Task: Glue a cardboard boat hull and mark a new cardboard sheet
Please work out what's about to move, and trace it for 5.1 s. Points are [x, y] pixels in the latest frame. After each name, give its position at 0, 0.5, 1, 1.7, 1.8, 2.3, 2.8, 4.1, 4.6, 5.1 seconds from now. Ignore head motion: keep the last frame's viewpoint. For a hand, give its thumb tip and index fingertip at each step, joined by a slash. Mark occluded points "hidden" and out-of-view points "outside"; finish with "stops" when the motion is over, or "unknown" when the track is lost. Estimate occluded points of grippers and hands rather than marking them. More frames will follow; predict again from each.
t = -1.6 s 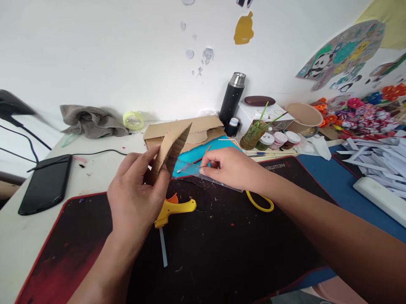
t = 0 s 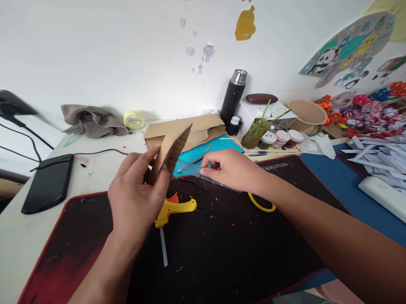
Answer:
cardboard boat hull: [168, 158] [168, 158] [167, 158] [147, 153] [151, 156] [158, 160] [174, 176] [202, 154] [197, 152] [197, 153]
clear plastic ruler: [205, 175] [205, 174] [205, 174] [215, 182] [217, 183] [210, 188] [220, 192] stops
left hand: [161, 166]/[163, 149] [162, 166]/[164, 150] [161, 167]/[164, 150] [143, 153]/[146, 147] [148, 153]/[150, 147] [157, 156]/[158, 149] [185, 171]/[182, 173] [162, 153]/[170, 154] [165, 155]/[164, 154] [162, 155]/[158, 156]
right hand: [202, 170]/[203, 173] [203, 169]/[204, 173] [203, 170]/[204, 173] [213, 176]/[213, 181] [215, 177]/[215, 182] [213, 184]/[212, 188] [200, 138]/[188, 146] [234, 125]/[225, 132] [232, 126]/[222, 132] [232, 127]/[221, 133]

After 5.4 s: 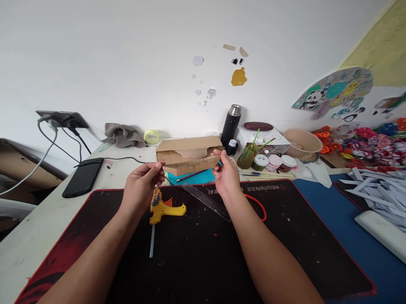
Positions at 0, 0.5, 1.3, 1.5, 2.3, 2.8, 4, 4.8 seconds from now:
cardboard boat hull: [192, 166] [189, 170] [188, 167] [188, 167] [188, 168] [185, 170] [179, 183] [180, 182]
left hand: [163, 163]/[163, 166] [182, 176]/[178, 167] [178, 172]/[173, 166] [179, 173]/[175, 166] [181, 176]/[177, 171] [184, 179]/[179, 169] [181, 174]/[179, 181] [179, 177]/[179, 184]
right hand: [221, 148]/[215, 152] [217, 148]/[209, 151] [199, 157]/[197, 160] [198, 158]/[198, 163] [195, 160]/[193, 163] [195, 160]/[189, 161] [185, 169]/[184, 172] [187, 165]/[185, 170]

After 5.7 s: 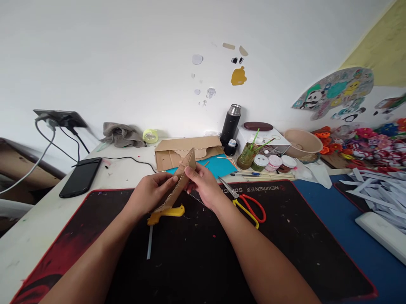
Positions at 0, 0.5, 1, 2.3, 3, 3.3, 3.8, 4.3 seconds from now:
cardboard boat hull: [178, 182] [178, 181] [179, 180] [187, 167] [180, 174] [166, 166] [169, 165] [173, 167]
left hand: [179, 177]/[178, 185] [178, 175]/[177, 186] [178, 176]/[179, 184] [180, 179]/[177, 182] [174, 174]/[178, 176] [173, 174]/[169, 170] [171, 175]/[164, 172] [176, 180]/[172, 172]
right hand: [184, 166]/[182, 170] [182, 168]/[181, 170] [185, 165]/[184, 170] [205, 151]/[200, 157] [203, 154]/[194, 162] [192, 159]/[186, 163] [177, 177]/[176, 181] [180, 180]/[184, 186]

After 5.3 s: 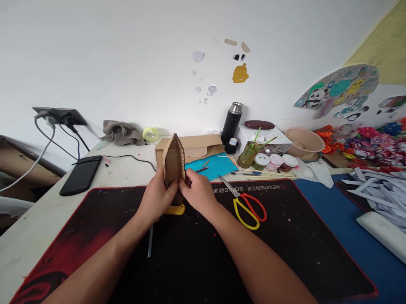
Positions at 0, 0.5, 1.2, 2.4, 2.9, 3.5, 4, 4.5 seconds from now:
cardboard boat hull: [174, 167] [173, 169] [168, 177] [175, 192] [168, 176] [165, 171] [153, 153] [157, 153]
left hand: [177, 179]/[174, 173] [177, 179]/[175, 173] [175, 173]/[171, 173] [179, 191]/[185, 173] [160, 172]/[158, 174] [149, 166]/[150, 162] [138, 158]/[138, 149] [145, 161]/[145, 151]
right hand: [180, 180]/[185, 185] [180, 179]/[184, 183] [175, 181]/[179, 183] [185, 164]/[189, 172] [187, 163]/[190, 170] [189, 163]/[190, 167] [199, 189]/[200, 188] [205, 203]/[208, 201]

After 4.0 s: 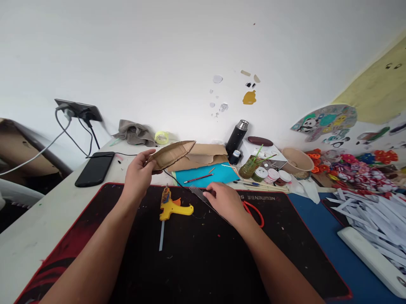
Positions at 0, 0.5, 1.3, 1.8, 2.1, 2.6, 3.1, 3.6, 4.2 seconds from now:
cardboard boat hull: [170, 156] [174, 156] [176, 156] [171, 155] [172, 160] [186, 166] stops
clear plastic ruler: [211, 203] [211, 207] [208, 208] [211, 209] [213, 195] [203, 183] [203, 178] stops
left hand: [158, 159]/[157, 151] [165, 163]/[163, 153] [168, 163]/[165, 154] [168, 166]/[166, 161] [173, 168]/[169, 163] [185, 179]/[185, 168] stops
right hand: [206, 193]/[207, 193] [210, 206]/[212, 205] [211, 211]/[211, 207] [214, 211]/[215, 211] [211, 194]/[213, 197] [203, 182]/[203, 189] [202, 179]/[202, 184] stops

